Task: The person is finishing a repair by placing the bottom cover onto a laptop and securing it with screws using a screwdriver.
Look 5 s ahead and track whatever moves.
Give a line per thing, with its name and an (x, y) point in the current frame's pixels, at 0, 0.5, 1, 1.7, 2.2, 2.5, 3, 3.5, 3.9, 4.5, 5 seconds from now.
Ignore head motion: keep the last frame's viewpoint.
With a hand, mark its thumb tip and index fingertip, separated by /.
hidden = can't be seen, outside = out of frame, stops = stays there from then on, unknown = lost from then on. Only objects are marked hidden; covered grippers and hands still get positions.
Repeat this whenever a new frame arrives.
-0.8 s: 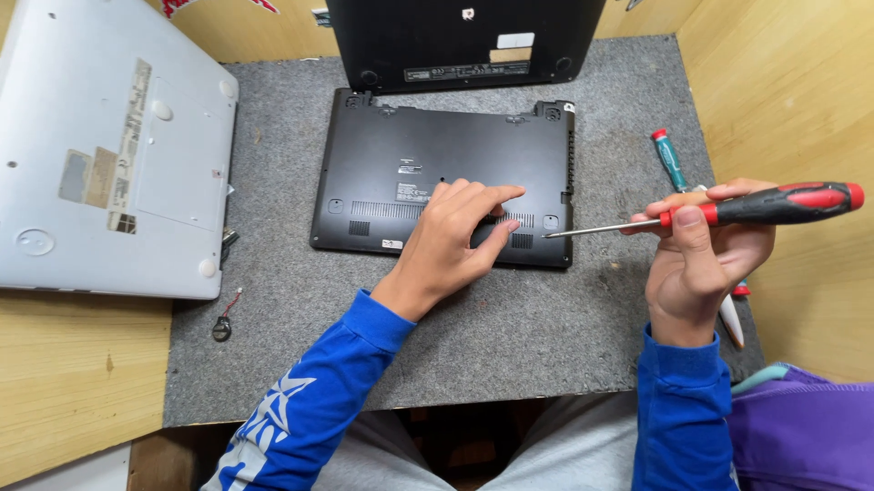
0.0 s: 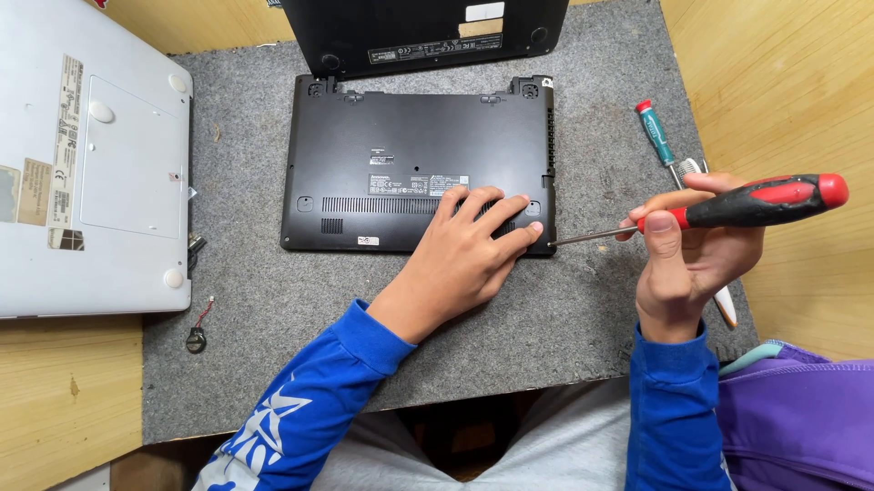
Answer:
red and black screwdriver: (710, 213) (644, 206) (618, 180) (704, 191) (645, 225) (637, 244) (642, 196) (704, 177) (775, 218) (818, 186) (660, 131)
left hand: (517, 249)/(535, 231) (517, 246)/(536, 230) (569, 228)/(543, 231) (585, 237)/(588, 226) (577, 244)/(568, 240) (566, 242)/(563, 246) (571, 233)/(582, 230) (586, 224)/(591, 139) (684, 207)/(778, 147) (666, 138)/(704, 95) (360, 140)/(299, 101)
right hand: (657, 210)/(691, 182) (592, 207)/(626, 194) (562, 163)/(609, 163) (586, 191)/(617, 189) (557, 231)/(587, 215) (588, 238)/(609, 157) (569, 184)/(603, 196) (601, 181)/(624, 167) (613, 203)/(621, 213) (648, 184)/(693, 168) (612, 137)/(643, 92)

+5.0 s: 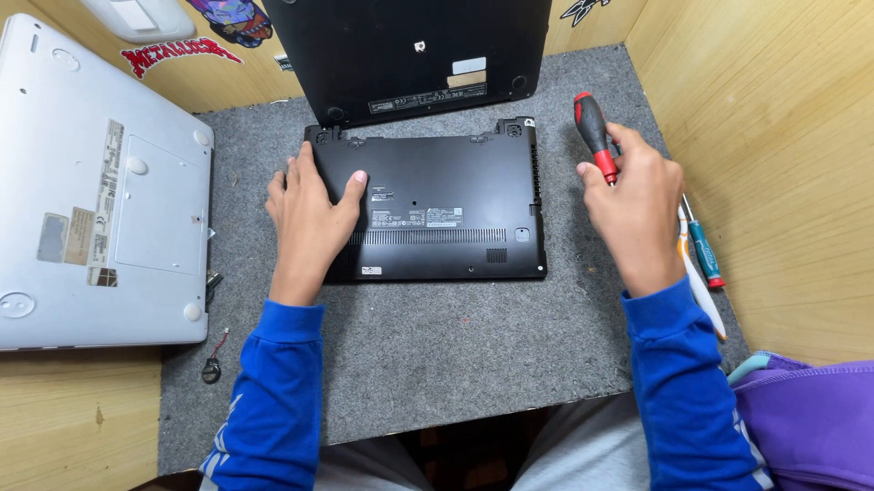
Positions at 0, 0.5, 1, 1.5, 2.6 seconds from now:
red and black screwdriver: (604, 158) (530, 178) stops
black laptop with empty battery bay: (423, 205) (430, 217) (363, 234) (89, 252) (45, 220)
left hand: (362, 178)/(308, 148) (302, 157)/(309, 163) (242, 264)/(206, 242) (61, 363)/(13, 398) (215, 231)/(213, 217)
right hand: (585, 166)/(608, 126) (502, 193)/(555, 137) (457, 192)/(506, 136) (460, 221)/(480, 175) (515, 54)/(513, 49)

